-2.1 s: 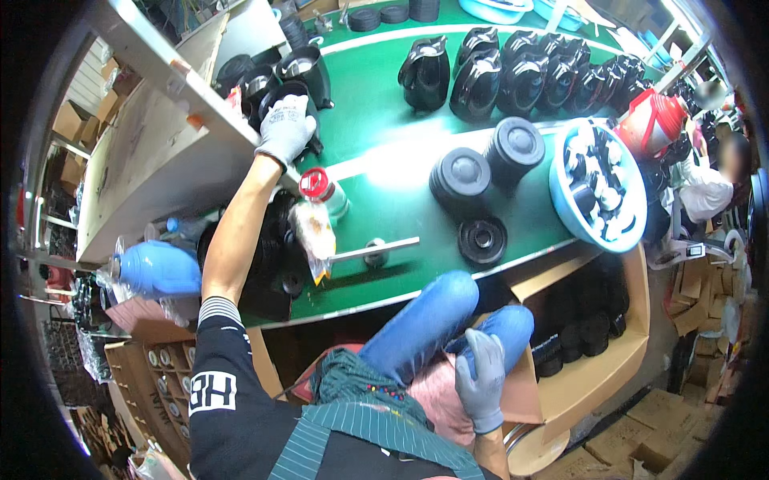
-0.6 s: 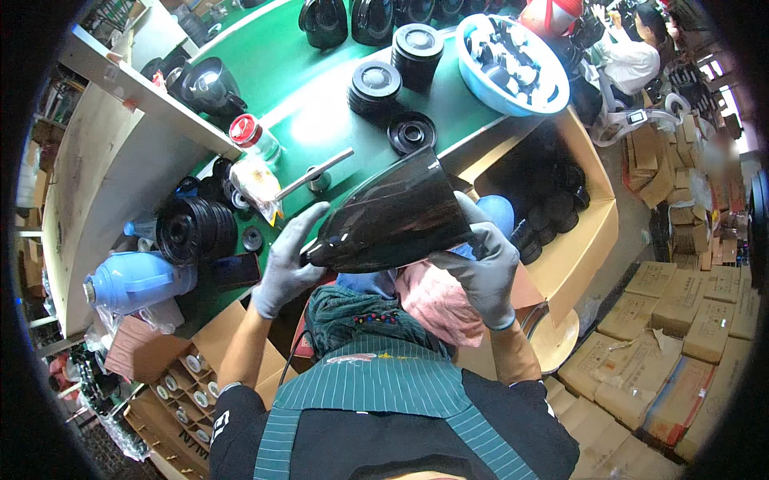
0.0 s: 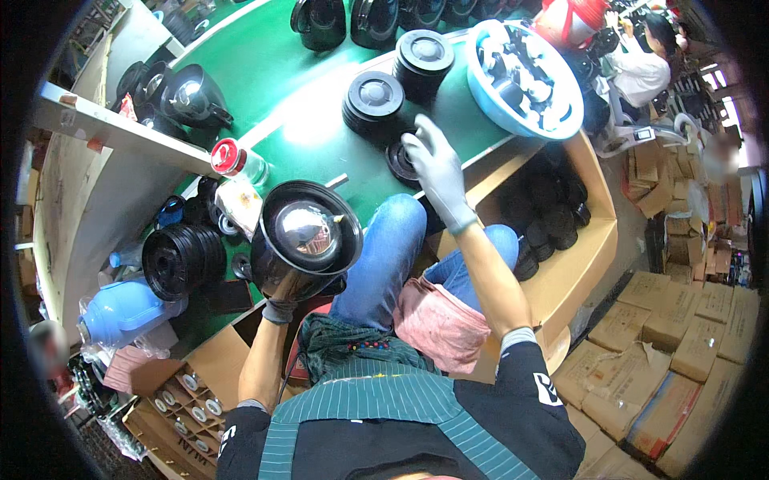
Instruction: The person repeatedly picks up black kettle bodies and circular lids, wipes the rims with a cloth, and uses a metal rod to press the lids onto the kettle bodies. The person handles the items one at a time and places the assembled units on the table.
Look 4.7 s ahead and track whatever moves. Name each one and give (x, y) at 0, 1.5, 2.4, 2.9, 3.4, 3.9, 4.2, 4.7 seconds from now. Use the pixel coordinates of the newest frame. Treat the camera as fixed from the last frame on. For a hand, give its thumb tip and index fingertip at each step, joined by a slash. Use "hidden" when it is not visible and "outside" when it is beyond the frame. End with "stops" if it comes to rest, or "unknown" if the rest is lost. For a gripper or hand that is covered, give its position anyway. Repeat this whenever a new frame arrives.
black kettle body: (303, 242) (359, 266) (371, 285) (360, 274) (377, 292) (393, 293) (447, 288) (396, 329)
black circular lid: (374, 94) (442, 276) (461, 336) (445, 290) (467, 318) (490, 314) (516, 273) (422, 297)
left hand: (283, 259)/(302, 242) (315, 268)/(318, 245) (335, 286)/(336, 261) (321, 272)/(328, 248) (341, 289)/(345, 260) (359, 288)/(364, 258) (396, 309)/(405, 280) (320, 206)/(315, 179)
right hand: (404, 139)/(415, 123) (434, 315)/(438, 271) (450, 388)/(469, 274) (452, 352)/(476, 263) (469, 358)/(481, 256) (509, 330)/(494, 260) (525, 268)/(499, 235) (469, 275)/(456, 244)

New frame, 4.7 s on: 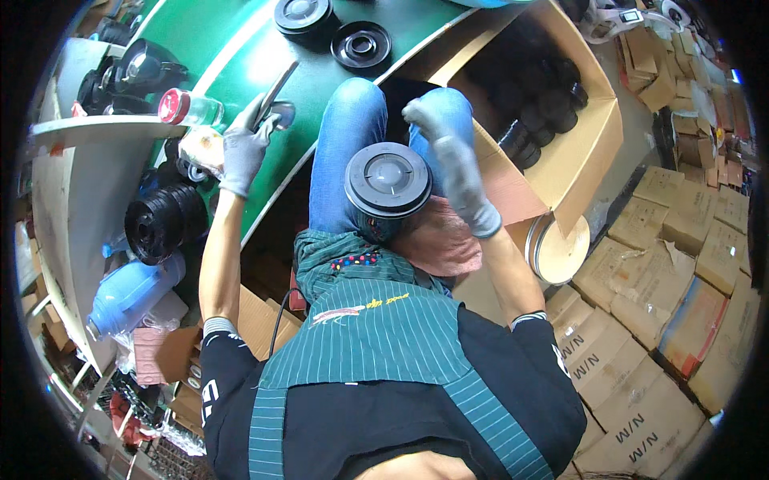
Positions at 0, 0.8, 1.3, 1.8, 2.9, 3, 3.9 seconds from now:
black circular lid: (388, 178) (391, 205) (371, 207) (374, 213) (383, 197) (388, 205) (377, 214)
metal T-handle rod tool: (274, 102) (387, 181) (378, 191) (380, 216) (369, 160) (376, 170) (378, 199)
left hand: (275, 121)/(264, 97) (372, 154)/(353, 111) (457, 113)/(483, 116) (300, 94)/(301, 60) (397, 199)/(357, 204) (396, 199)/(357, 208) (362, 178)/(362, 170)
right hand: (436, 140)/(416, 110) (400, 143)/(413, 139) (343, 305)/(370, 291) (431, 84)/(345, 83) (371, 95)/(344, 88) (389, 108)/(381, 106) (464, 145)/(463, 179)

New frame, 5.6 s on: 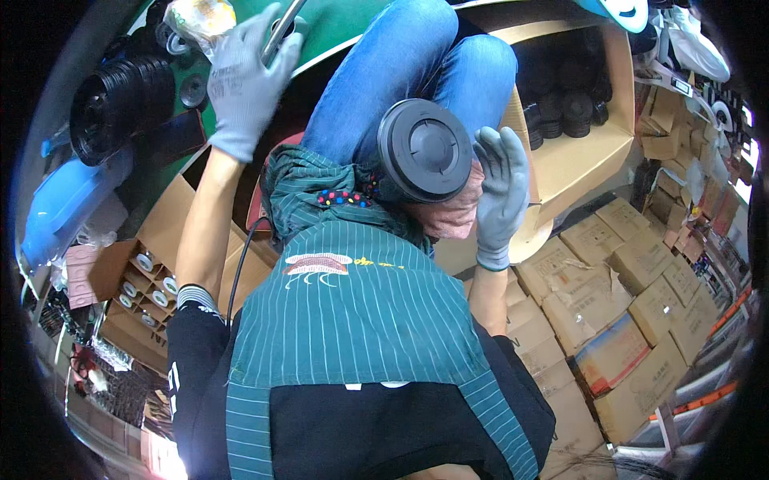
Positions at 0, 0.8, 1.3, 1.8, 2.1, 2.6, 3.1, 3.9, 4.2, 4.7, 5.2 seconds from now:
black kettle body: (390, 170) (396, 186) (393, 184) (391, 189) (432, 208) (411, 179) (411, 209) (400, 185) (392, 175) (475, 142) (465, 140)
black circular lid: (427, 149) (421, 143) (413, 140) (420, 147) (472, 168) (433, 117) (440, 156) (419, 123) (402, 117) (556, 163) (564, 162)
left hand: (299, 38)/(282, 19) (372, 83)/(395, 24) (262, 124)/(253, 40) (406, 108)/(440, 76) (384, 245)/(448, 84) (372, 51)/(409, 17) (380, 82)/(430, 29) (373, 58)/(402, 6) (381, 118)/(378, 50) (381, 222)/(372, 129) (341, 179)/(350, 39)
right hand: (518, 171)/(506, 130) (539, 140)/(471, 89) (557, 143)/(509, 93) (471, 180)/(460, 129) (525, 155)/(514, 104) (558, 121)/(494, 74) (549, 158)/(490, 101) (525, 119)/(456, 68) (388, 166)/(405, 70) (575, 163)/(547, 113) (545, 178)/(576, 138)

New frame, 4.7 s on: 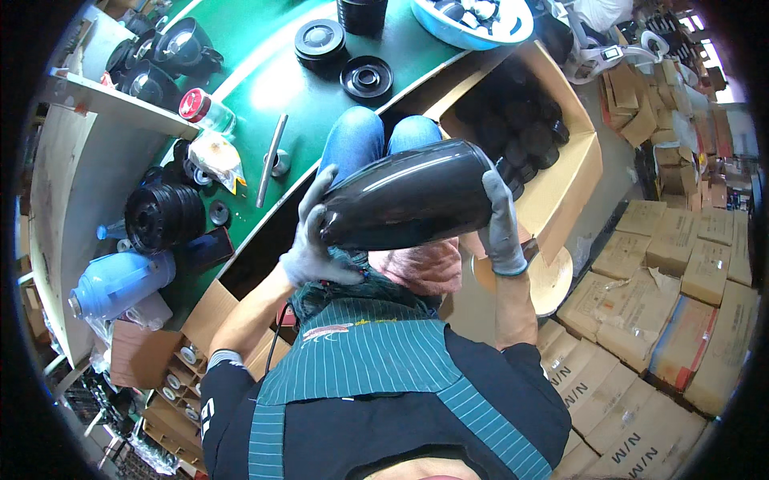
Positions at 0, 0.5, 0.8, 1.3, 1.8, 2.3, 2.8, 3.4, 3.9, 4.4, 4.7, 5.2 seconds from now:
black kettle body: (406, 196) (383, 192) (386, 183) (363, 248) (363, 241) (370, 220) (370, 220) (372, 214) (391, 170) (382, 207) (370, 223) (373, 216)
black circular lid: (490, 186) (486, 179) (489, 172) (361, 200) (358, 192) (315, 99) (317, 83) (313, 92) stops
left hand: (364, 279)/(321, 202) (305, 229)/(304, 156) (307, 213)/(308, 152) (353, 209)/(341, 157) (307, 169)/(328, 141) (268, 89)/(304, 82) (263, 67)/(270, 77) (274, 175)/(279, 155) (323, 198)/(325, 148) (336, 200)/(354, 144) (335, 223)/(355, 161) (315, 200)/(341, 145)
right hand: (489, 173)/(463, 152) (462, 194)/(472, 153) (473, 182)/(473, 136) (356, 236)/(354, 175) (415, 151)/(360, 158) (401, 226)/(394, 186) (372, 397)/(365, 357) (405, 234)/(410, 211) (474, 162)/(460, 157) (447, 192)/(423, 186) (401, 261)/(394, 237) (404, 248)/(403, 217)

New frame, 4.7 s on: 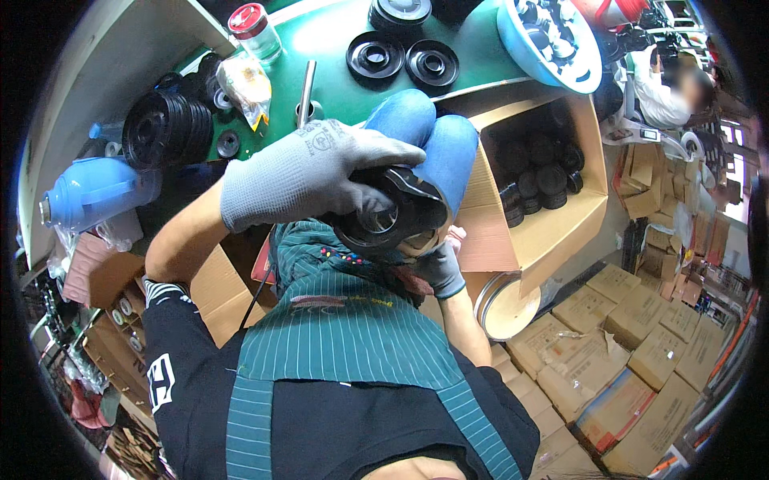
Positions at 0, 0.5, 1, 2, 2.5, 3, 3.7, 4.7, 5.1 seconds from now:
black kettle body: (390, 210) (398, 205) (361, 161) (326, 139) (362, 158) (363, 176) (378, 188) (371, 197) (395, 193)
black circular lid: (431, 64) (431, 64) (431, 64) (423, 100) (459, 170) (456, 198) (461, 199) (468, 226) (474, 197)
left hand: (377, 209)/(420, 153) (364, 177)/(417, 133) (310, 112)/(327, 107) (315, 171)/(323, 139) (326, 162)/(342, 130) (327, 169)/(345, 139) (327, 157)/(338, 129) (321, 158)/(354, 148) (337, 169)/(358, 135)
right hand: (400, 253)/(399, 227) (408, 243)/(416, 211) (430, 176)/(431, 162) (411, 128)/(453, 98) (458, 229)/(476, 167) (427, 258)/(465, 172) (453, 202)/(450, 175) (426, 288)/(443, 194) (482, 191)/(470, 151)

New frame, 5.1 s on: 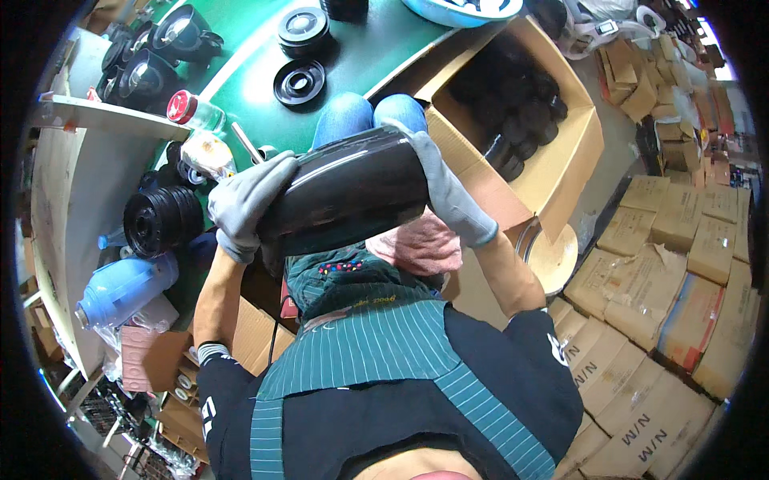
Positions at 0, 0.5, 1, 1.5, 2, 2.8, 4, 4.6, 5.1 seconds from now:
black kettle body: (342, 192) (331, 183) (318, 195) (338, 192) (324, 211) (341, 220) (351, 214) (349, 213) (327, 171)
black circular lid: (415, 162) (414, 150) (401, 169) (421, 167) (360, 172) (376, 186) (427, 193) (438, 204) (380, 140)
left hand: (284, 193)/(287, 158) (280, 179)/(274, 151) (255, 227)/(266, 205) (278, 185)/(282, 152) (328, 240)/(321, 210) (335, 247)/(337, 213) (301, 210)/(292, 178) (298, 184)/(298, 158) (292, 212)/(301, 186)
right hand: (419, 153)/(398, 123) (427, 139)/(398, 102) (412, 220)/(394, 109) (421, 158)/(408, 112) (459, 170)/(399, 126) (362, 189)/(339, 133) (430, 203)/(417, 136) (447, 219)/(431, 151) (480, 116)/(450, 44)

